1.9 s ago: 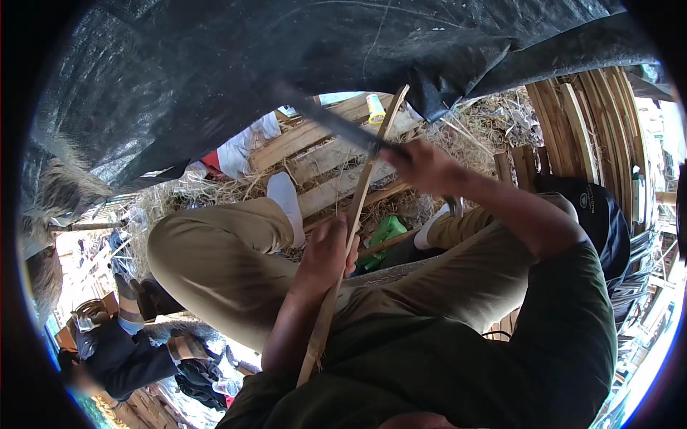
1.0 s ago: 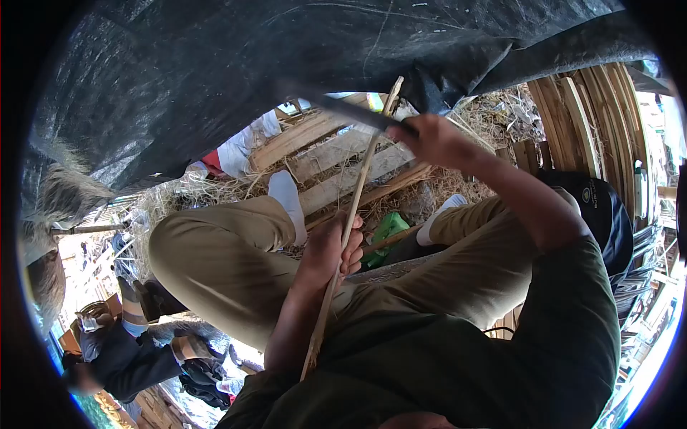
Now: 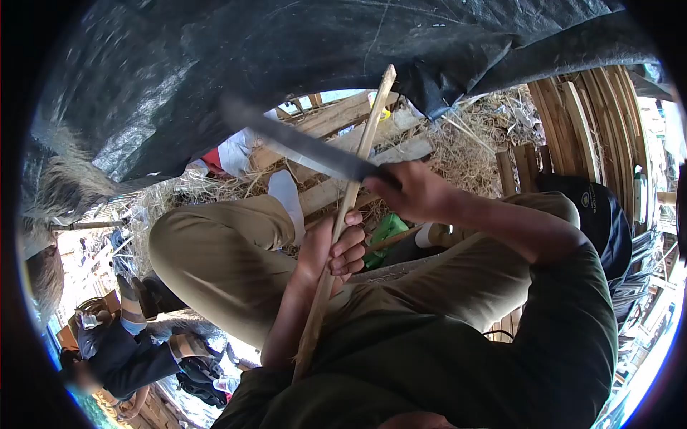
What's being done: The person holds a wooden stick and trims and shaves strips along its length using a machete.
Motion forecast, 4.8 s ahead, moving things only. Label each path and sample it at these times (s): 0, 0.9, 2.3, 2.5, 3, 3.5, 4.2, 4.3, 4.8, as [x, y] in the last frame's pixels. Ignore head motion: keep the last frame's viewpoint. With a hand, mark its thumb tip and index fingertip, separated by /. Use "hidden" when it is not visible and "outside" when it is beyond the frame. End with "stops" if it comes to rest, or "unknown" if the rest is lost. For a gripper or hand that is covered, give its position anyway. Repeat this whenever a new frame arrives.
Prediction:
long thin wooden stick: [339, 223] [347, 231] [358, 236] [361, 228] [364, 222] [330, 229] [360, 254] [362, 259] [342, 262]
machete: [338, 161] [334, 172] [364, 182] [382, 174] [421, 152] [438, 158] [434, 162] [430, 167] [400, 173]
left hand: [347, 212]/[352, 223] [341, 215]/[358, 226] [361, 213]/[374, 223] [362, 221]/[375, 232] [374, 218]/[369, 230] [349, 210]/[345, 222] [378, 233]/[376, 241] [380, 236]/[381, 243] [361, 225]/[362, 233]
right hand: [375, 172]/[383, 177] [378, 176]/[394, 176] [389, 199]/[409, 207] [407, 187]/[420, 187] [443, 166]/[453, 162] [455, 170]/[464, 162] [451, 170]/[463, 161] [447, 177]/[462, 170] [420, 185]/[434, 177]

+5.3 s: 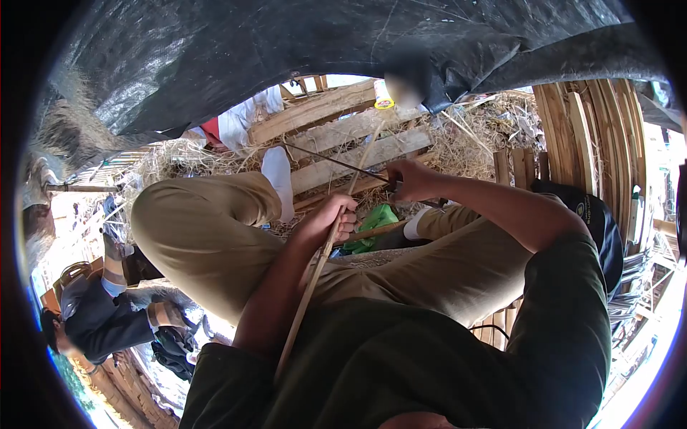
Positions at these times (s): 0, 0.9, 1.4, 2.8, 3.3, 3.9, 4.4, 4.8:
long thin wooden stick: [332, 236] [340, 220] [338, 225] [338, 211] [319, 208] [333, 222] [341, 240] [320, 260]
machete: [360, 171] [371, 146] [336, 177] [385, 125] [403, 144] [401, 147] [433, 139] [470, 137]
left hand: [355, 202]/[347, 211] [356, 182]/[355, 195] [358, 189]/[356, 198] [348, 192]/[350, 205] [333, 177]/[332, 191] [339, 194]/[341, 198] [347, 192]/[352, 203] [333, 210]/[339, 222]
right hand: [391, 193]/[392, 179] [399, 169]/[410, 163] [369, 181]/[404, 188] [397, 133]/[432, 151] [416, 143]/[441, 160] [424, 155]/[451, 150] [477, 155]/[457, 132] [496, 167]/[497, 149]

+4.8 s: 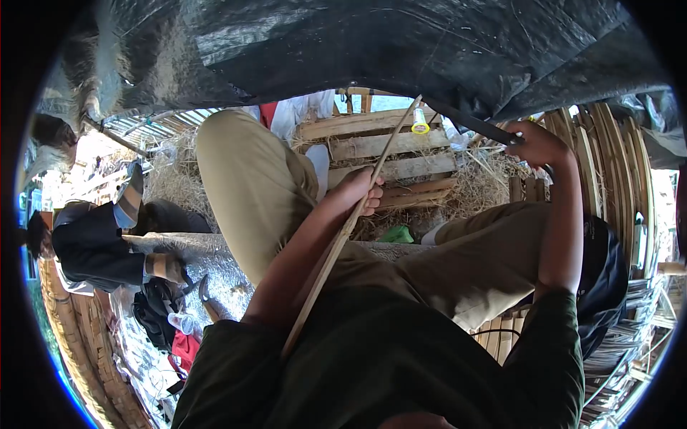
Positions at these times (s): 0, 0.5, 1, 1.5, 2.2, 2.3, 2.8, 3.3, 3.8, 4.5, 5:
long thin wooden stick: [353, 217] [352, 213] [367, 187] [382, 153] [385, 165] [385, 161] [380, 164] [388, 171] [385, 164] stops
machete: [488, 130] [435, 129] [435, 107] [426, 104] [436, 111] [416, 117] [423, 112] [434, 120] [411, 125] [426, 116] [403, 124]
left hand: [376, 173]/[379, 184] [386, 158]/[390, 167] [398, 136]/[399, 155] [396, 128]/[396, 149] [392, 153]/[391, 167] [390, 151]/[389, 164] [380, 154]/[386, 167] [391, 161]/[392, 178] [389, 156]/[389, 168] [393, 151]/[392, 162] [390, 157]/[391, 166]
right hand: [508, 151]/[509, 142] [448, 149]/[450, 152] [454, 128]/[467, 133] [442, 117]/[450, 129] [440, 116]/[451, 134] [425, 125]/[440, 141] [430, 116]/[441, 137] [438, 123]/[450, 146] [418, 131]/[432, 149] [427, 121]/[439, 143] [414, 126]/[430, 149]

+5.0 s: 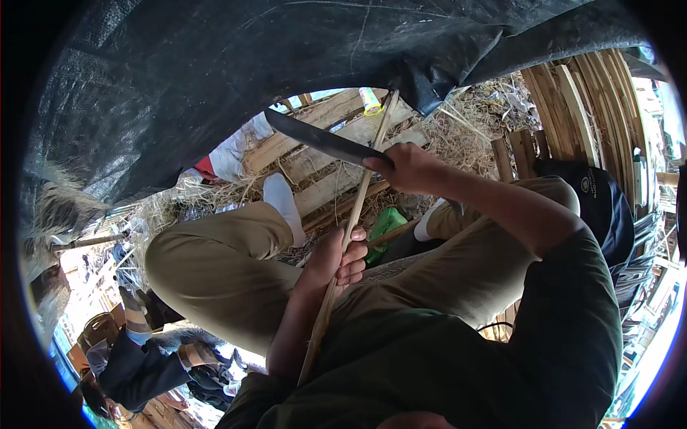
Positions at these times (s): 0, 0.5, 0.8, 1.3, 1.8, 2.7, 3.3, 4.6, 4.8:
machete: [352, 152] [345, 154] [355, 147] [345, 148] [352, 140] [371, 126] [341, 148] [350, 161] [346, 153]
left hand: [352, 221]/[357, 238] [352, 218]/[356, 236] [354, 220]/[359, 235] [344, 216]/[350, 234] [347, 213]/[356, 230] [350, 213]/[356, 225] [348, 215]/[356, 223] [354, 216]/[366, 222] [353, 216]/[364, 222]
right hand: [367, 157]/[394, 166] [364, 162]/[389, 173] [369, 158]/[396, 166] [364, 159]/[384, 168] [372, 146]/[398, 159] [376, 140]/[398, 157] [367, 156]/[385, 166] [364, 173]/[384, 185] [371, 166]/[382, 169]

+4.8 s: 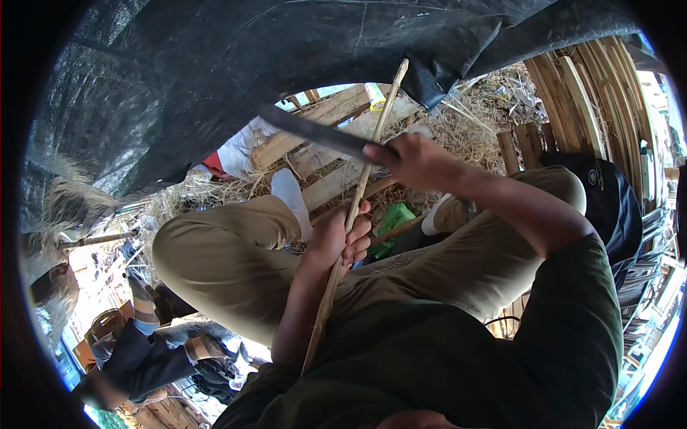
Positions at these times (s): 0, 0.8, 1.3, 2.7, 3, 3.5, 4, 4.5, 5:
long thin wooden stick: [351, 217] [355, 218] [358, 219] [358, 233] [360, 230] [356, 239] [352, 246] [337, 255] [339, 251]
machete: [349, 144] [361, 168] [375, 178] [535, 204] [489, 138] [451, 134] [437, 132] [441, 116] [413, 139]
right hand: [373, 155]/[385, 159] [365, 184]/[384, 203] [369, 185]/[381, 212] [540, 199]/[530, 260] [477, 205]/[476, 172] [449, 179]/[451, 162] [428, 159]/[438, 152] [441, 130]/[443, 140] [420, 138]/[425, 165]

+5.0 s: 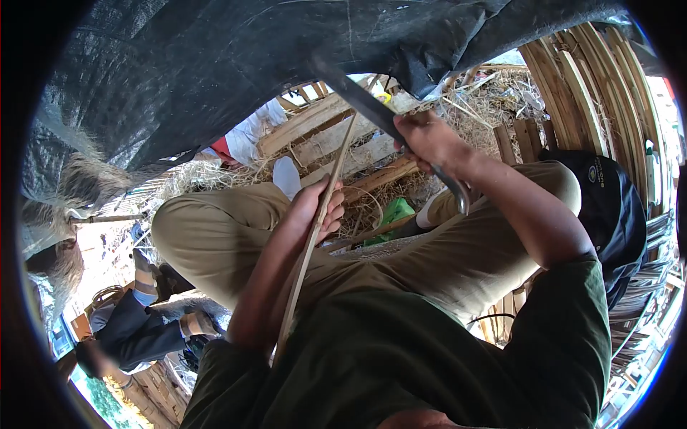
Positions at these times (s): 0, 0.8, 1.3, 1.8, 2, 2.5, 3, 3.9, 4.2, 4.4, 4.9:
long thin wooden stick: [317, 225] [328, 213] [329, 215] [331, 217] [331, 217] [330, 216] [344, 221] [367, 225] [363, 223] [357, 219] [341, 217]
machete: [389, 121] [331, 181] [335, 184] [334, 192] [334, 197] [334, 200] [366, 118] [363, 125] [367, 123] [375, 122] [377, 109]
left hand: [331, 174]/[338, 188] [335, 180]/[337, 197] [342, 179]/[336, 200] [339, 179]/[347, 194] [340, 180]/[349, 191] [338, 183]/[344, 188] [356, 194]/[359, 198] [373, 206]/[377, 216] [371, 201]/[375, 212] [362, 195]/[368, 206] [348, 198]/[350, 212]
right hand: [395, 120]/[402, 147] [333, 197]/[345, 208] [341, 180]/[363, 210] [344, 187]/[367, 217] [344, 191]/[369, 220] [348, 197]/[375, 223] [360, 116]/[382, 144] [389, 123]/[389, 124] [387, 124]/[398, 125] [394, 124]/[407, 126] [385, 117]/[408, 122]

